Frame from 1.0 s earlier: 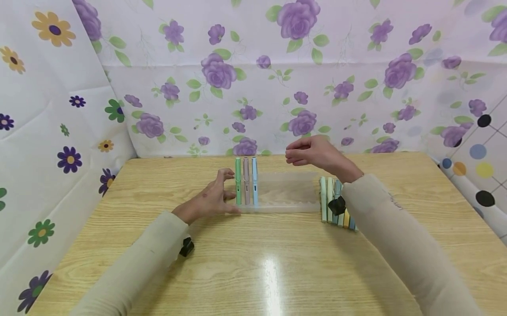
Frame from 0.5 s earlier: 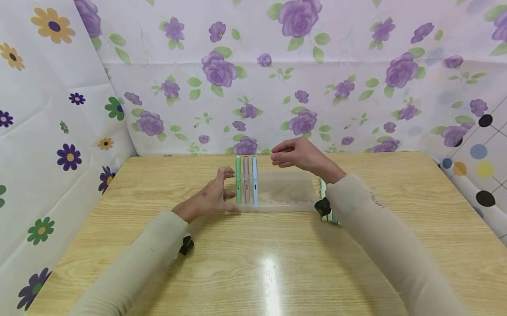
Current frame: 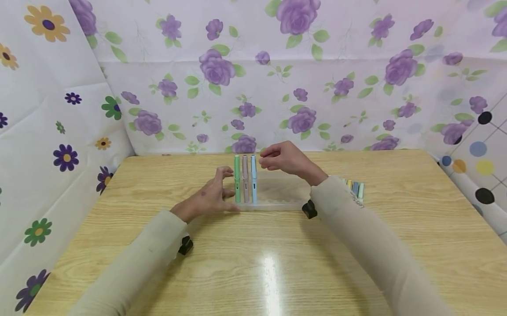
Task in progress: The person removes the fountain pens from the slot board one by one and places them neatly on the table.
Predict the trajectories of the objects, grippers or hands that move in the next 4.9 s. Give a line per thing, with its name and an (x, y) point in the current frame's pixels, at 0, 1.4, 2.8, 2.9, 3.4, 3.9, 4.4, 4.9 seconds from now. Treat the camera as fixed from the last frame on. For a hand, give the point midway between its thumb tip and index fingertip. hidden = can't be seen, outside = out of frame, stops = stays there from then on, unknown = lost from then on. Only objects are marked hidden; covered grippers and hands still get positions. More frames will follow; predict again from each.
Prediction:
light blue fountain pen: (254, 179) (261, 174) (303, 173) (306, 173) (323, 175) (336, 176) (351, 180) (362, 186)
right hand: (257, 159) (257, 149) (301, 146) (304, 147) (318, 148) (333, 149) (347, 153) (358, 160)

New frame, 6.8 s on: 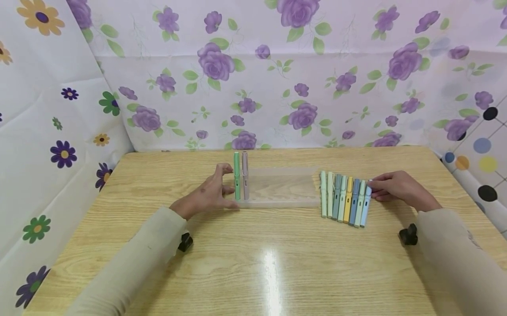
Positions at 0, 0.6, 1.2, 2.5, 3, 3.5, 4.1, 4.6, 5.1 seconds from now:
right hand: (363, 182) (362, 183) (370, 170) (329, 151) (307, 149) (287, 150) (269, 152) (257, 154) (246, 155)

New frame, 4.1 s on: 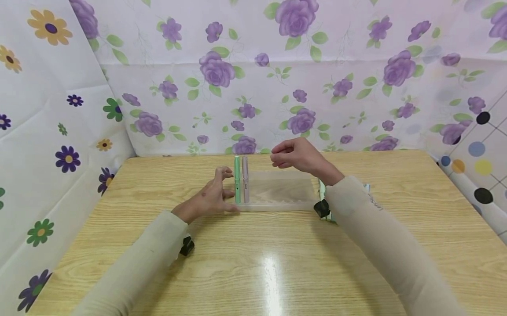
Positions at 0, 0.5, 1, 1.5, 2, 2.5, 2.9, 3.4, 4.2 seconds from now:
mauve fountain pen: (246, 179) (246, 179) (246, 179) (245, 179) (248, 176) (257, 175) (272, 175) (299, 175) (338, 177)
right hand: (268, 156) (257, 157) (246, 159) (242, 160) (246, 154) (255, 151) (271, 151) (297, 150) (333, 152)

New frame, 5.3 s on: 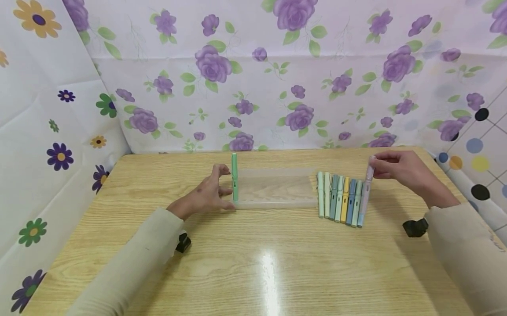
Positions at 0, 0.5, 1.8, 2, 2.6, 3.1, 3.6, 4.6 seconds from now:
mauve fountain pen: (367, 187) (374, 197) (368, 205) stops
right hand: (364, 159) (370, 171) (365, 185) (365, 184) (367, 169) (351, 156) (327, 146) (277, 146)

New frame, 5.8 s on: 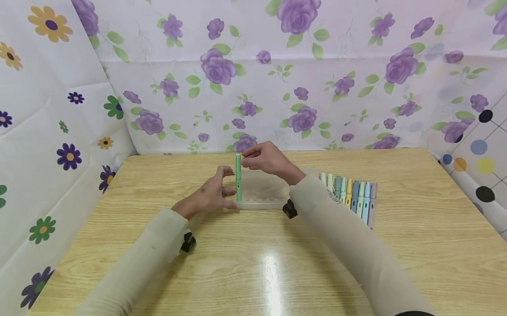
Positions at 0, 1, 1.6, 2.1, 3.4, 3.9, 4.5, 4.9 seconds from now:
bright green fountain pen: (238, 177) (242, 175) (272, 169) (296, 170) (364, 190) (383, 203) (378, 206) (378, 207)
right hand: (239, 159) (241, 152) (271, 142) (297, 143) (362, 163) (379, 174) (377, 182) (376, 186)

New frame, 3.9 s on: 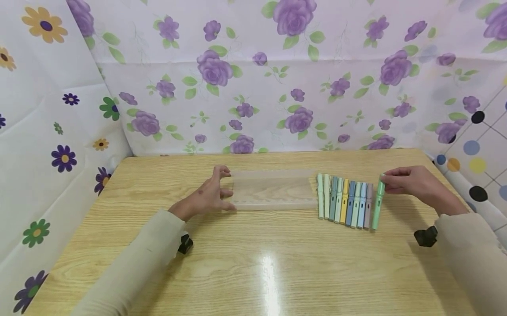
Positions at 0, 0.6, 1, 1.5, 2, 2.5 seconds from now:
right hand: (375, 175) (373, 183) (372, 186) stops

